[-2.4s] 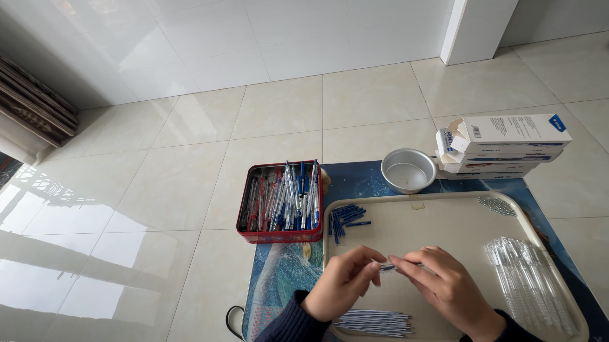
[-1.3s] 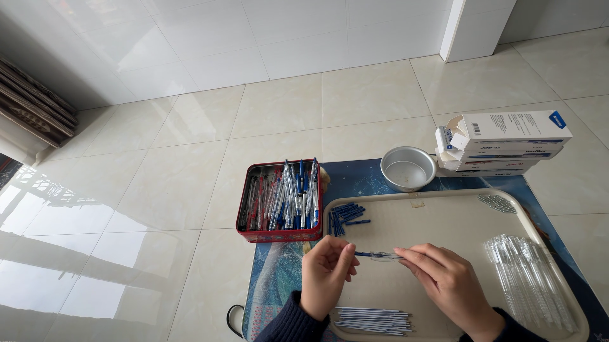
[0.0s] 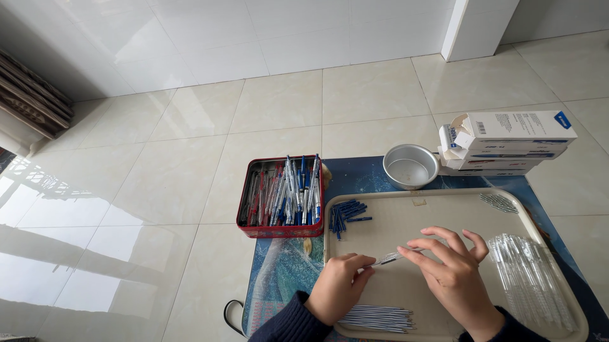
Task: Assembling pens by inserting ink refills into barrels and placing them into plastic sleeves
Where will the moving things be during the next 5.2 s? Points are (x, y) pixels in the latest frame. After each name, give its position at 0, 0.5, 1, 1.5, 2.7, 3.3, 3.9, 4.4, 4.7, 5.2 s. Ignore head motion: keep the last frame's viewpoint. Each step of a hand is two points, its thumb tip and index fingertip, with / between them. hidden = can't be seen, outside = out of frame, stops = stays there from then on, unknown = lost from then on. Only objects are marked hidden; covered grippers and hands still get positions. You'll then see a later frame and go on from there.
clear pen barrel: (397, 256) (424, 236) (411, 279) (485, 185) (547, 266) hidden hidden hidden hidden hidden
thin ink refill: (380, 263) (368, 258) (380, 266) (374, 268) (378, 282) (384, 299) (372, 300) (372, 300) hidden hidden
clear pen barrel: hidden hidden hidden hidden hidden hidden (287, 184) (363, 209) (418, 254) (400, 258)
left hand: (369, 274)/(373, 262) (360, 265)/(363, 258) (367, 269)/(373, 262) (364, 269)/(365, 266) (371, 284)/(373, 283) (374, 298)/(379, 292) (296, 200)/(292, 205) (346, 239)/(341, 238) (383, 267)/(380, 264) (375, 264)/(376, 256)
right hand: (417, 261)/(400, 254) (434, 248)/(425, 234) (413, 276)/(404, 264) (483, 204)/(489, 209) (554, 277)/(565, 285) (481, 275)/(484, 267) (412, 256)/(415, 254) (412, 258)/(416, 238) (399, 269)/(392, 252) (402, 270)/(395, 250)

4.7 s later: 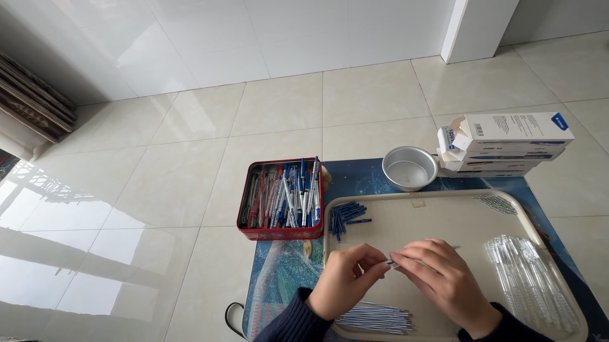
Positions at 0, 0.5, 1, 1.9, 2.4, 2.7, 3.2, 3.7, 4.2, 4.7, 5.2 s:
clear pen barrel: (419, 257) (401, 261) (399, 262) (398, 256) (399, 254) (406, 255) (420, 245) (433, 232) (418, 248) (421, 218) (381, 203)
blue pen plunger: (390, 263) (385, 259) (385, 261) (368, 250) hidden hidden hidden hidden hidden hidden hidden
thin ink refill: hidden hidden hidden hidden (389, 251) (389, 259) (394, 249) (382, 246) (379, 278) (380, 298) hidden
left hand: (384, 270)/(381, 267) (376, 267)/(377, 259) (376, 266)/(375, 261) (351, 244)/(350, 256) (343, 232)/(344, 230) (372, 258)/(375, 243) (375, 258)/(380, 254) (372, 253)/(375, 248) (376, 282)/(377, 278) (371, 297)/(373, 296) (367, 288)/(367, 289)
right hand: (400, 272)/(393, 255) (404, 274)/(396, 253) (402, 275)/(396, 255) (407, 266)/(399, 249) (411, 262)/(400, 248) (411, 265)/(397, 257) (426, 251)/(415, 245) (436, 244)/(432, 228) (428, 257)/(420, 227) (430, 220)/(419, 210) (392, 202)/(394, 206)

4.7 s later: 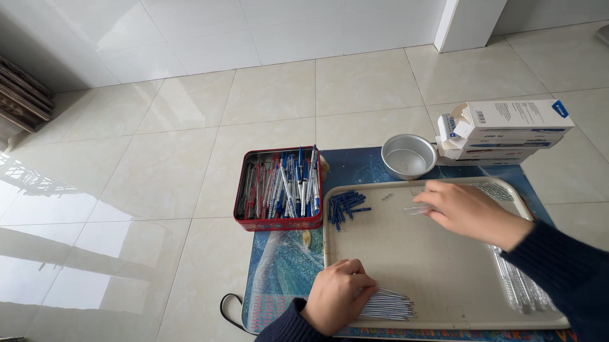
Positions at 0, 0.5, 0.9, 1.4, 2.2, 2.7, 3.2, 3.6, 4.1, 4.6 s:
clear pen barrel: (420, 208) (378, 194) (416, 184) (465, 170) (531, 250) hidden hidden hidden hidden hidden
clear pen barrel: hidden hidden hidden hidden hidden hidden hidden hidden (285, 181) (353, 190)
left hand: (371, 289)/(373, 288) (368, 280)/(368, 281) (363, 274)/(362, 276) (364, 273)/(361, 275) (366, 275)/(363, 277) (370, 279)/(367, 280) (376, 289)/(375, 290) (309, 214)/(305, 211) (290, 201)/(285, 208) (338, 223)/(336, 221)
right hand: (429, 210)/(418, 200) (390, 193)/(391, 196) (425, 205)/(428, 202) (474, 194)/(478, 193) (529, 262)/(535, 253) (484, 250)/(488, 218) (495, 254)/(501, 219) (440, 280)/(437, 253) (406, 270)/(405, 266) (414, 266)/(413, 260)

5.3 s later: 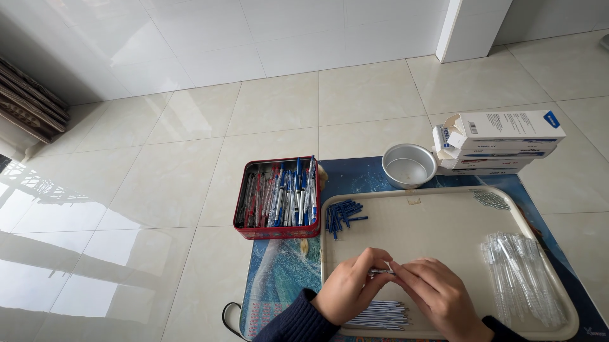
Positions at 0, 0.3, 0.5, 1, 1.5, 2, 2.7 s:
clear pen barrel: (390, 271) (399, 268) (397, 269) (395, 269) (395, 264) (396, 260) (406, 262)
blue pen plunger: (376, 271) (381, 264) (380, 265) (382, 266) (370, 258) (351, 240) hidden
left hand: (388, 278)/(385, 262) (368, 270)/(370, 266) (369, 272)/(371, 264) (371, 266)/(366, 268) (359, 255)/(357, 257) (339, 244)/(338, 245) (367, 250)/(368, 240)
right hand: (399, 283)/(393, 264) (405, 277)/(399, 254) (404, 280)/(397, 256) (402, 282)/(394, 260) (404, 277)/(397, 258) (406, 273)/(400, 255) (417, 273)/(403, 257)

